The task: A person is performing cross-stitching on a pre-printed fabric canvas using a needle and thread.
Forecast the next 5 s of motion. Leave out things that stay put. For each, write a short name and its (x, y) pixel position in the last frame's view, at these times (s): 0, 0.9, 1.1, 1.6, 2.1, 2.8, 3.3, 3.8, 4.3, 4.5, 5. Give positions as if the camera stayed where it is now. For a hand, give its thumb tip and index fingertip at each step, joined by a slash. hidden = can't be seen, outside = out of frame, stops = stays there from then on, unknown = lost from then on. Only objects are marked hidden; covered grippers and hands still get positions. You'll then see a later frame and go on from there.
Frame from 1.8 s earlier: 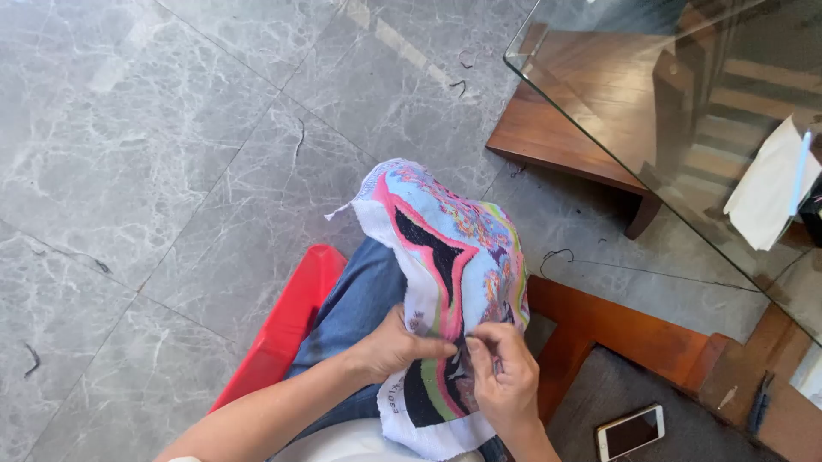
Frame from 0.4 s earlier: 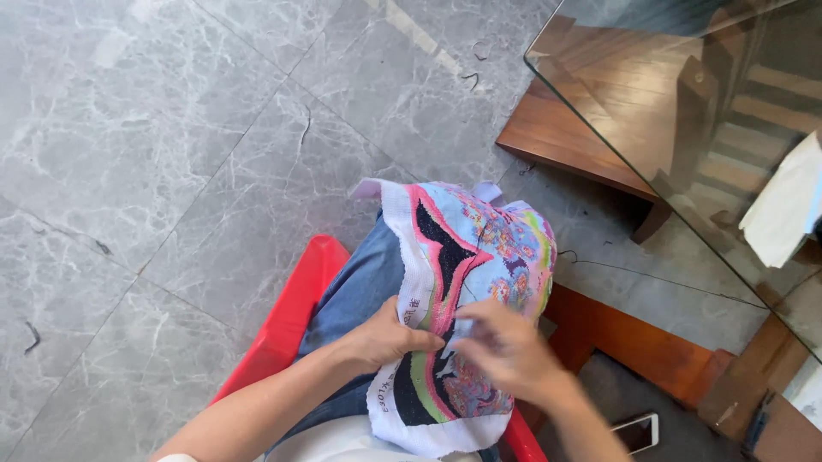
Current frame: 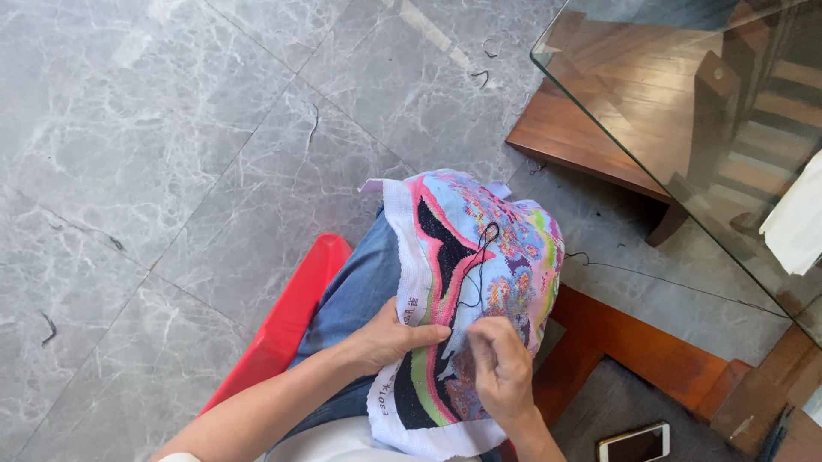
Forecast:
needle with black thread: (469, 329) (458, 332) (459, 332) (456, 333) (461, 337) (459, 366) (501, 369) (536, 371) (481, 317) (454, 337) (476, 332)
left hand: (450, 331)/(452, 301) (450, 334)/(458, 304) (450, 330)/(457, 308) (447, 332)/(451, 307) (452, 343)/(461, 300) (453, 349)/(454, 300) (443, 308)/(445, 290) (454, 317)/(452, 287) (452, 327)/(451, 290) (448, 327)/(446, 295) (453, 338)/(452, 306)
right hand: (474, 337)/(468, 328) (470, 344)/(465, 328) (471, 344)/(466, 329) (464, 339)/(462, 333) (471, 340)/(469, 342) (484, 411)/(479, 403) unknown

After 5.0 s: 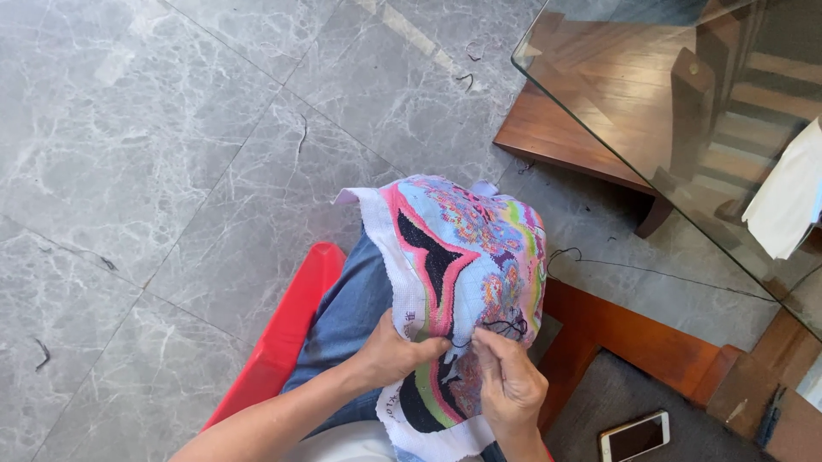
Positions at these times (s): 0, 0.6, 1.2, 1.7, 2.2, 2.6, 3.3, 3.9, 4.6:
needle with black thread: (471, 334) (459, 336) (458, 338) (453, 334) (449, 335) (457, 336) (477, 295) (704, 211) (451, 323)
left hand: (449, 340)/(447, 309) (449, 341)/(448, 315) (450, 343)/(447, 332) (444, 330)/(444, 312) (442, 335)/(449, 321) (448, 337)/(450, 311) (447, 344)/(437, 318) (440, 335)/(441, 315) (441, 325)/(433, 304)
right hand: (474, 350)/(477, 333) (466, 350)/(467, 332) (470, 347)/(462, 333) (460, 345)/(458, 334) (454, 346)/(454, 334) (465, 348)/(464, 338) (493, 283)/(490, 286) (776, 255)/(691, 235) (460, 334)/(456, 318)

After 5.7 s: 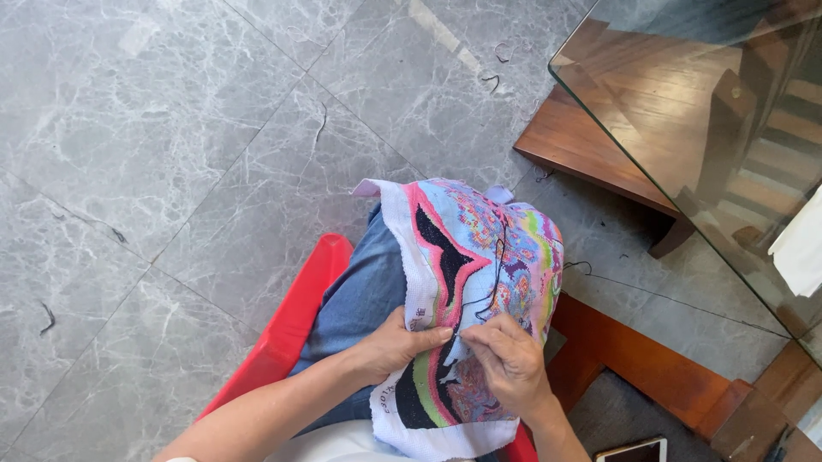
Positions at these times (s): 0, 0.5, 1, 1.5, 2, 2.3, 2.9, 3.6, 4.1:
colorful cross-stitch canvas: (470, 303) (470, 302) (470, 306) (474, 320) (480, 324) (475, 315) (474, 310) stops
needle with black thread: (459, 334) (465, 337) (456, 349) (549, 393) (643, 439) (470, 338) (466, 356) (478, 347) (469, 346)
left hand: (451, 331)/(445, 310) (454, 339)/(455, 317) (460, 362)/(467, 326) (461, 356)/(466, 328) (465, 354)/(462, 312) (464, 348)/(465, 314) (458, 342)/(459, 317) (465, 351)/(464, 331) (465, 354)/(462, 327)

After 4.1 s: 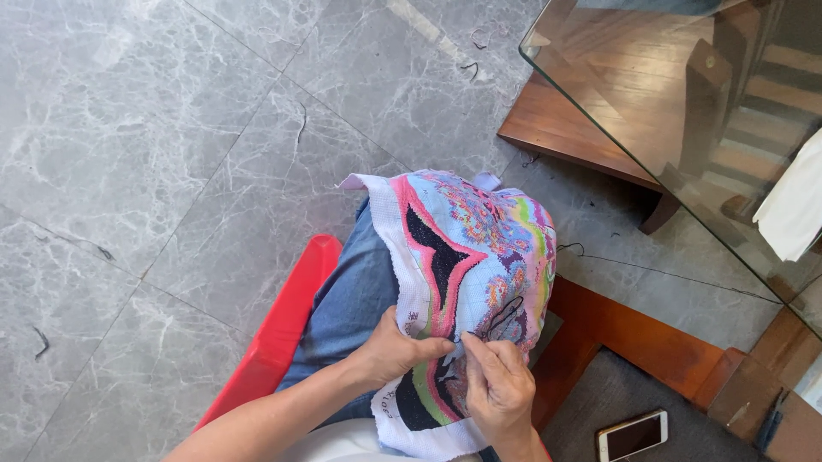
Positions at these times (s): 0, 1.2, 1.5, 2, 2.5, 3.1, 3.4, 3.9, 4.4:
colorful cross-stitch canvas: (464, 298) (463, 295) (462, 294) (464, 294) (451, 309) (446, 309) (446, 304) (446, 298) (444, 294)
needle with black thread: (460, 336) (454, 334) (452, 335) (455, 338) (480, 300) (652, 158) (468, 292) (434, 325) (435, 325)
left hand: (456, 344)/(452, 318) (442, 333)/(440, 316) (445, 335)/(437, 315) (455, 351)/(456, 327) (434, 352)/(436, 318) (420, 344)/(419, 309) (430, 334)/(424, 295) (426, 333)/(429, 301) (425, 331)/(425, 303)
right hand: (468, 351)/(467, 334) (459, 346)/(457, 333) (457, 344)/(456, 336) (461, 344)/(461, 331) (512, 276)/(516, 278) (734, 117)/(676, 160) (469, 299)/(466, 304) (448, 338)/(440, 319) (454, 337)/(439, 317)

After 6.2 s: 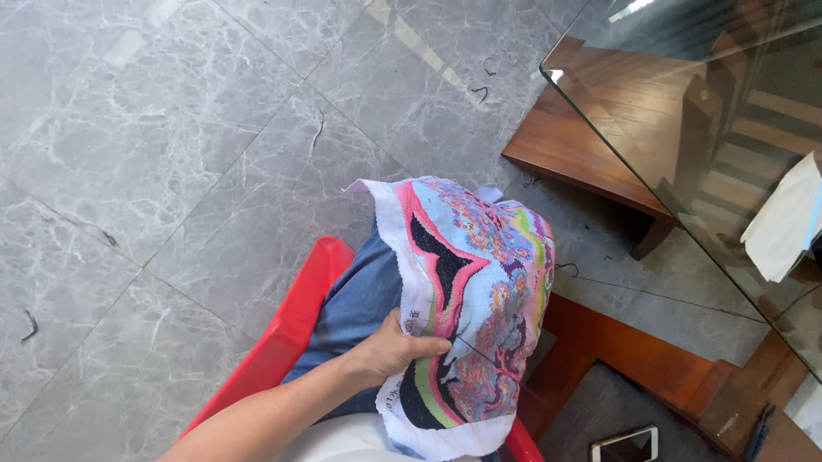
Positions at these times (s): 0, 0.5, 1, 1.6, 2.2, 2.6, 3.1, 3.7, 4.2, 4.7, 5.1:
needle with black thread: hidden hidden (456, 346) (456, 335) (455, 336) (448, 331) (443, 333) (450, 336) (506, 275) (475, 306) (455, 327)
left hand: (450, 345)/(452, 315) (450, 347)/(448, 307) (453, 334)/(450, 310) (451, 336)/(448, 317) (451, 338)/(447, 321) (438, 328)/(441, 317) (439, 331)/(443, 319) (450, 346)/(451, 327) (445, 346)/(426, 321) (440, 338)/(417, 313) (441, 331)/(415, 316)

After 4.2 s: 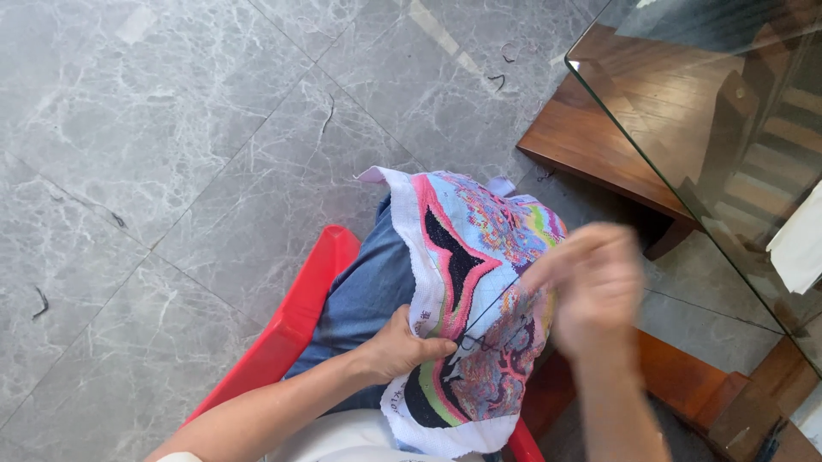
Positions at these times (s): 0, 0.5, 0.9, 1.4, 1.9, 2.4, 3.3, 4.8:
needle with black thread: (524, 277) (488, 306) (466, 325) (461, 325) (460, 327) (457, 328) (466, 339) (582, 414)
left hand: (454, 345)/(435, 317) (450, 336)/(426, 308) (451, 329)/(423, 311) (449, 330)/(422, 311) (450, 329)/(427, 311) (449, 327)/(436, 311) (460, 348)/(463, 316) (465, 331)/(463, 299)

